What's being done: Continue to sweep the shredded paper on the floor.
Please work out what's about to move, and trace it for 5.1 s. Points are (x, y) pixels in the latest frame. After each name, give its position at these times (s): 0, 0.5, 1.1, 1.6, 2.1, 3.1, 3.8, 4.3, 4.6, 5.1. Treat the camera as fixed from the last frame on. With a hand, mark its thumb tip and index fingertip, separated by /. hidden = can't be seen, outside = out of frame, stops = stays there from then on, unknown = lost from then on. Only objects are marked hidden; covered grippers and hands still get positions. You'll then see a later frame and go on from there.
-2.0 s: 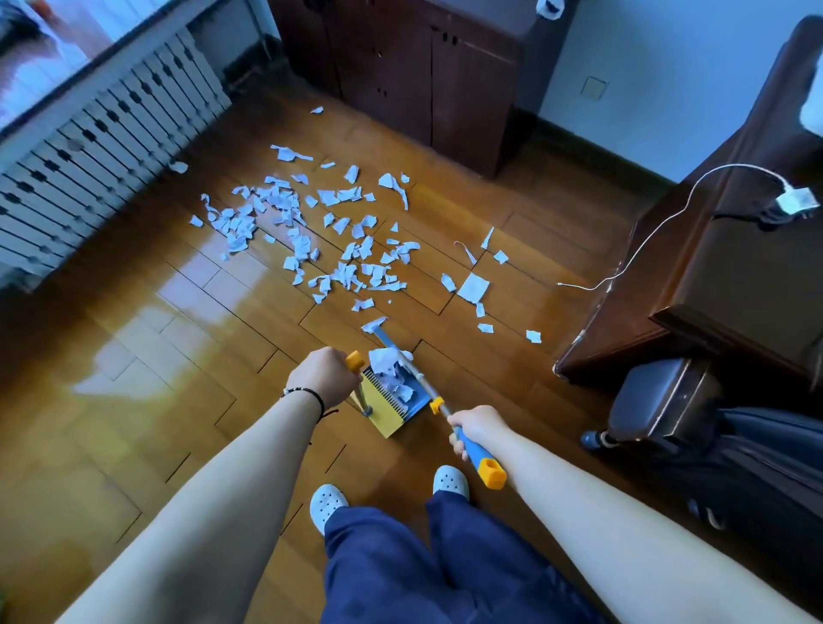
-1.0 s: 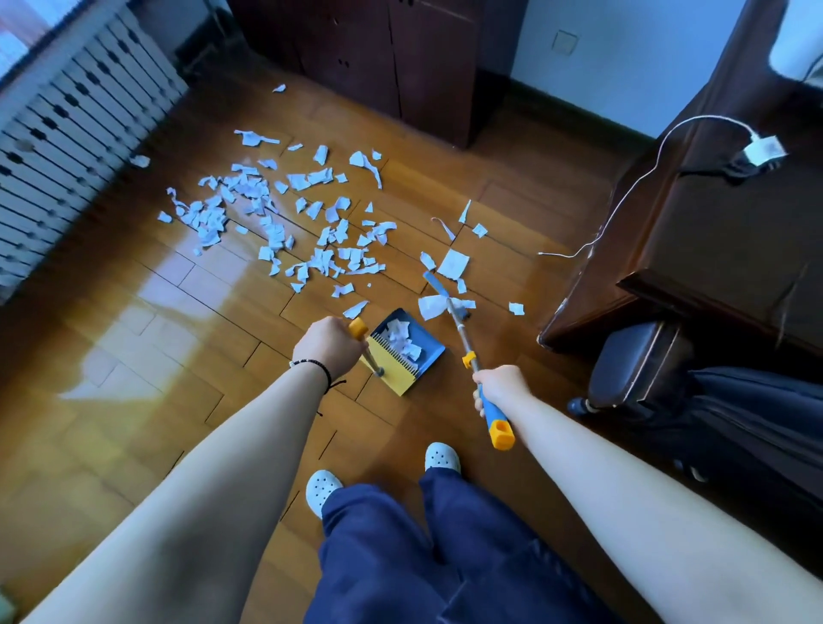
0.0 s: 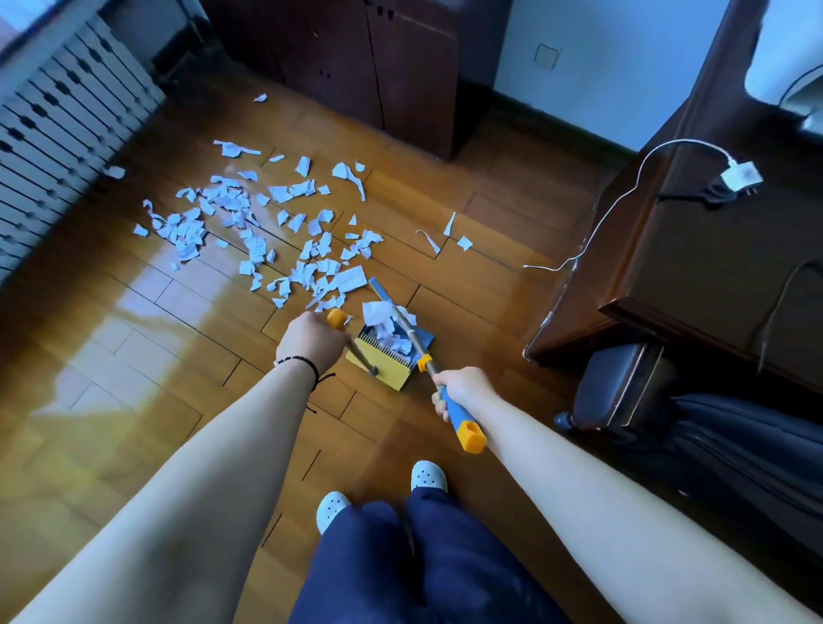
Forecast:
blue and yellow long-handled dustpan: (387, 351) (354, 322) (336, 271) (354, 238) (359, 234) (206, 303) (151, 341) (152, 333) (149, 327) (140, 305)
broom with blue and yellow grip: (422, 358) (411, 332) (422, 240) (409, 236) (398, 233) (318, 280) (262, 311) (196, 344) (204, 323) (241, 269)
left hand: (347, 327)/(333, 338) (320, 306)/(310, 316) (303, 259)/(285, 269) (316, 237)/(301, 246) (310, 232)/(297, 244) (116, 314)/(105, 325) (97, 338)/(81, 351) (111, 323)/(98, 333) (97, 329)/(83, 342) (99, 303)/(84, 318)
right hand: (436, 384)/(436, 387) (418, 349)/(417, 351) (427, 263)/(429, 264) unknown

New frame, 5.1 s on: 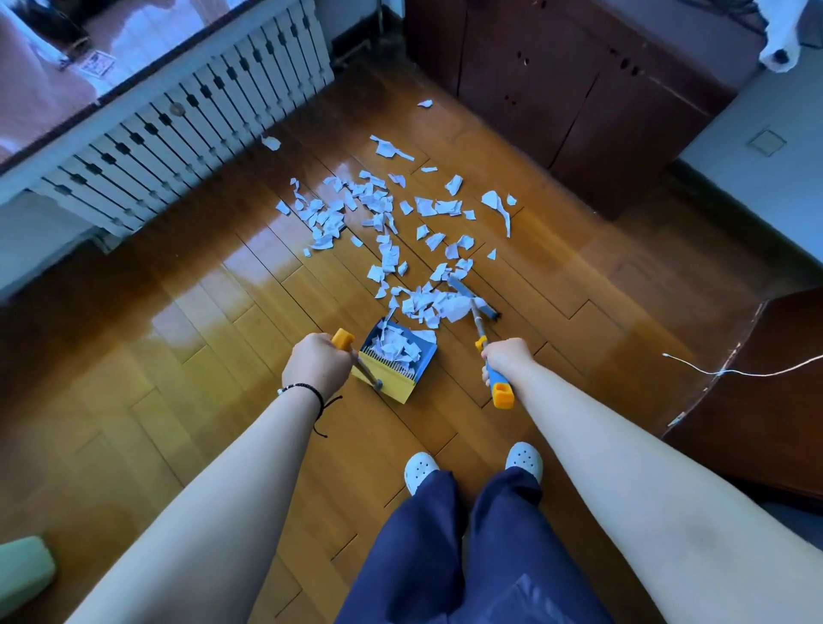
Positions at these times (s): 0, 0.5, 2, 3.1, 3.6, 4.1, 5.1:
blue and yellow long-handled dustpan: (392, 362) (387, 359) (381, 254) (357, 221) (374, 205) (436, 168) (463, 145)
broom with blue and yellow grip: (482, 341) (447, 378) (439, 250) (415, 228) (466, 203) (510, 189) (542, 135)
left hand: (353, 349)/(340, 363) (355, 331)/(343, 343) (330, 253)/(321, 264) (314, 213)/(300, 225) (333, 187)/(316, 196) (400, 148)/(388, 153) (418, 132)/(407, 139)
right hand: (490, 361)/(484, 363) (466, 399)/(467, 405) (458, 270)/(462, 276) (432, 240)/(435, 247) (474, 223)/(475, 228) (514, 204)/(512, 211) (547, 152)/(545, 156)

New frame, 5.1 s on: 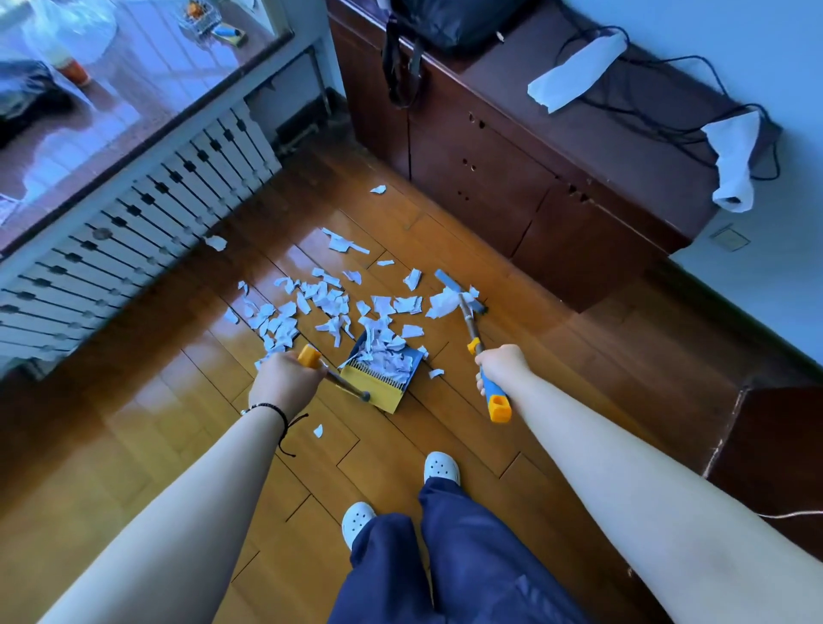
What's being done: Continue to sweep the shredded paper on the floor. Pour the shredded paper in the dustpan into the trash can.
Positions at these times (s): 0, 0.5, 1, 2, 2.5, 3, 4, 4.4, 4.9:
blue and yellow long-handled dustpan: (379, 373) (377, 362) (365, 369) (301, 475) outside outside outside outside hidden
broom with blue and yellow grip: (475, 341) (431, 324) (413, 374) (340, 450) (205, 608) outside outside outside hidden
left hand: (325, 366)/(311, 381) (327, 346)/(315, 362) (324, 351)/(316, 365) (233, 500)/(229, 513) outside outside outside unknown
right hand: (480, 364)/(479, 366) (436, 343)/(436, 343) (433, 385)/(433, 390) (355, 463)/(355, 455) outside/(216, 611) outside outside outside unknown

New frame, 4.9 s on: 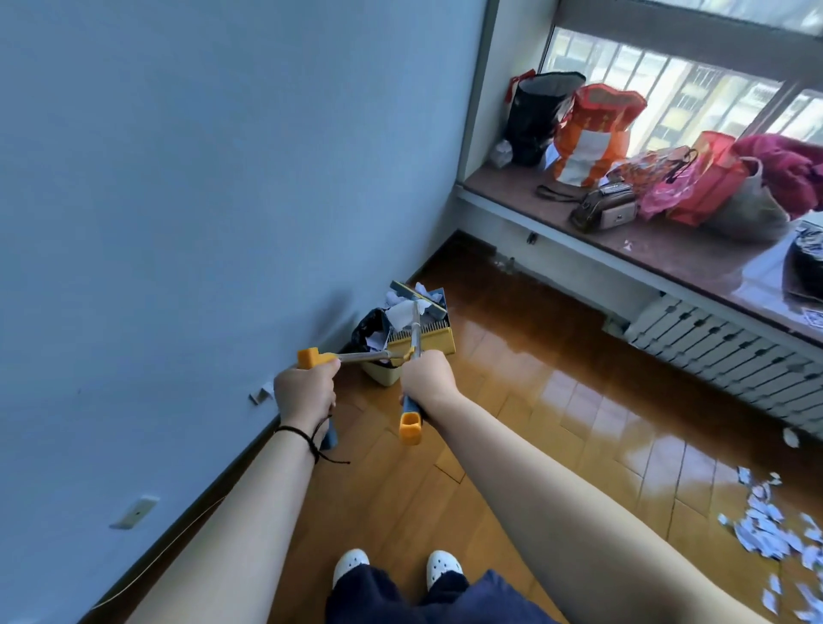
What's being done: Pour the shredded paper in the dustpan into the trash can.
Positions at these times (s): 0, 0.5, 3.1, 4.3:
blue and yellow long-handled dustpan: (420, 328) (360, 331) (348, 290) (354, 296)
broom with blue and yellow grip: (415, 351) (340, 350) (282, 346) (294, 345)
left hand: (338, 364)/(328, 379) (274, 364)/(259, 377) (257, 385)/(253, 377) (255, 362)/(243, 359)
right hand: (402, 373)/(406, 386) (337, 370)/(337, 371) (271, 376)/(265, 379) (280, 373)/(287, 376)

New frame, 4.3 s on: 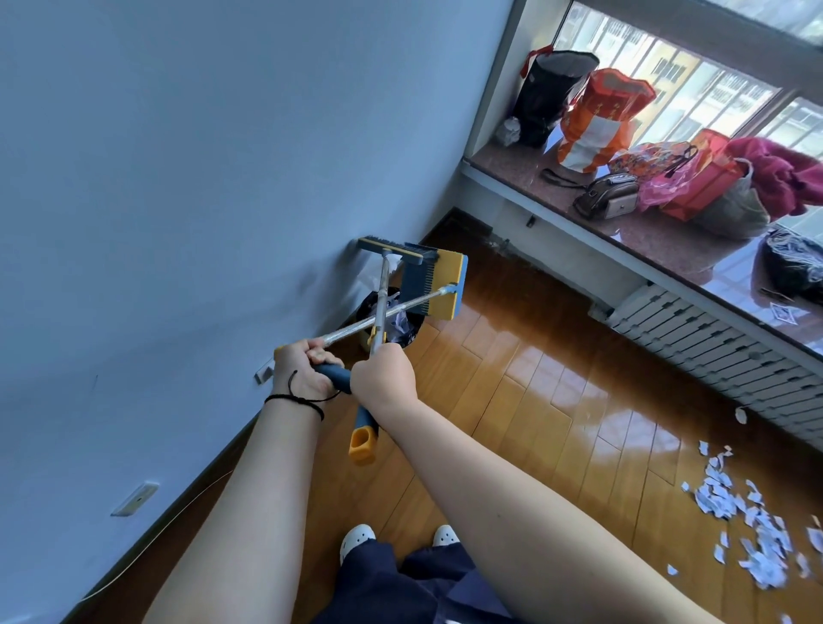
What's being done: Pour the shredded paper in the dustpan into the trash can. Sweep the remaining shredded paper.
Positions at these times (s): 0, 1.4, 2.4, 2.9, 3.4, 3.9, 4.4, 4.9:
blue and yellow long-handled dustpan: (433, 283) (815, 476) outside outside outside outside outside outside
broom with blue and yellow grip: (379, 335) outside outside outside outside outside outside outside
left hand: (323, 350)/(315, 347) (804, 435)/(795, 431) outside outside outside outside outside outside
right hand: (368, 365)/(370, 367) outside outside outside outside outside outside outside

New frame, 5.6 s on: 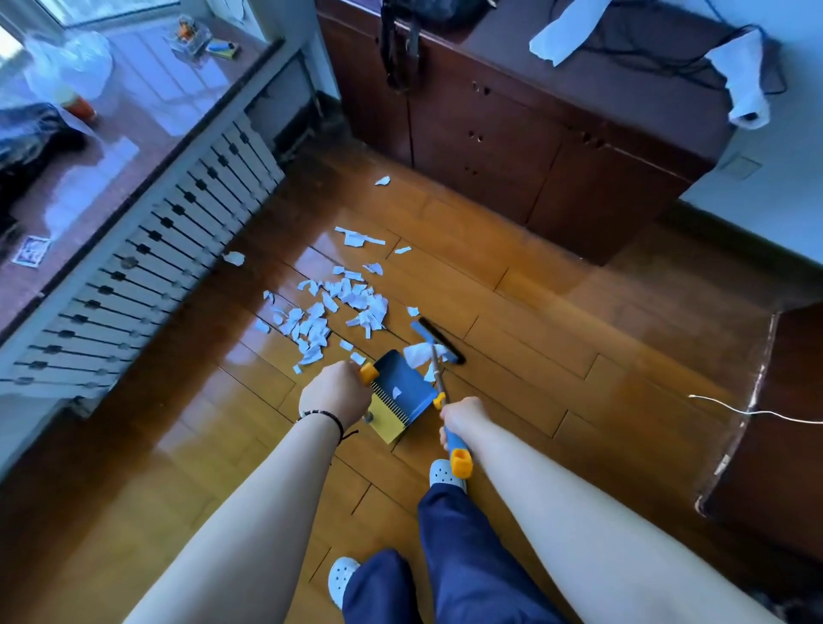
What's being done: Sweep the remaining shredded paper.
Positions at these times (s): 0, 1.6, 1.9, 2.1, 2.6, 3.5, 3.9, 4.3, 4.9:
blue and yellow long-handled dustpan: (395, 398) (259, 433) (227, 398) (219, 393) (207, 405) (190, 427) (166, 439) (128, 448) (126, 412)
broom with blue and yellow grip: (441, 392) hidden (306, 375) (299, 377) (287, 384) (261, 418) (253, 371) (235, 369) (211, 381)
left hand: (362, 382)/(357, 387) (194, 460)/(187, 474) (189, 405)/(182, 418) (183, 393)/(179, 404) (169, 401)/(167, 411) (147, 432)/(138, 446) (98, 475)/(86, 495) (64, 473)/(51, 491) (83, 426)/(71, 440)

